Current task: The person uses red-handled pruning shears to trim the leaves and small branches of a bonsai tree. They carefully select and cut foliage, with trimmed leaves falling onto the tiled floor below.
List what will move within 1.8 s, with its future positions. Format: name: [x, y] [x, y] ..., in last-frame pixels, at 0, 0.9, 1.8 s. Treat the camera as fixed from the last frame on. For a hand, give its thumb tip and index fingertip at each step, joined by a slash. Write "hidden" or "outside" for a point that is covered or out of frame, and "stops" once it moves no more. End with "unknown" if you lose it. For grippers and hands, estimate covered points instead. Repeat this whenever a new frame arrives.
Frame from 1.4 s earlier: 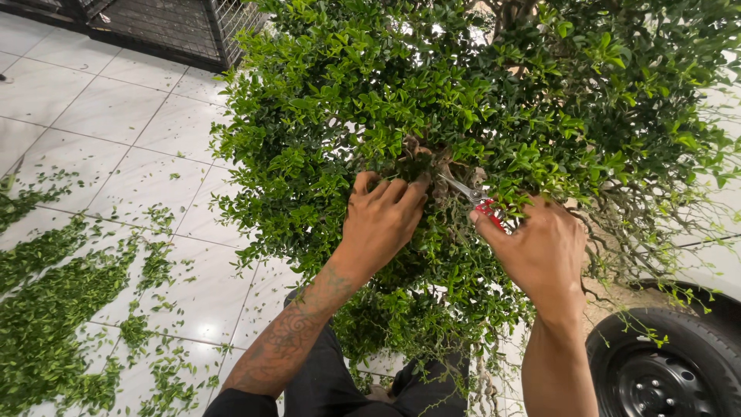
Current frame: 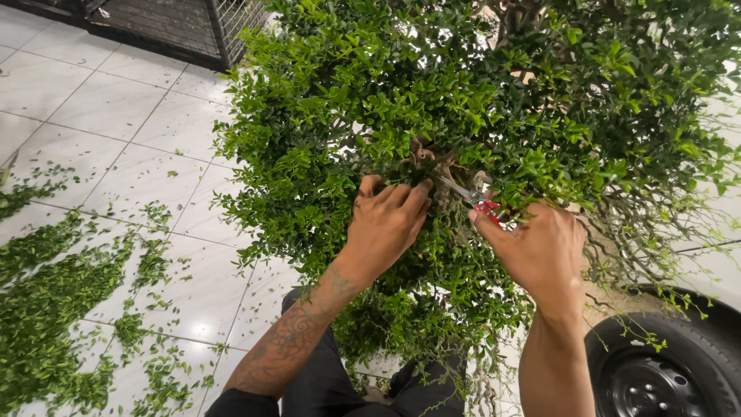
left hand: [426, 200]/[427, 186] [418, 185]/[417, 176] [420, 185]/[420, 181]
right hand: [479, 209]/[520, 239] [480, 221]/[518, 251] [473, 215]/[514, 255]

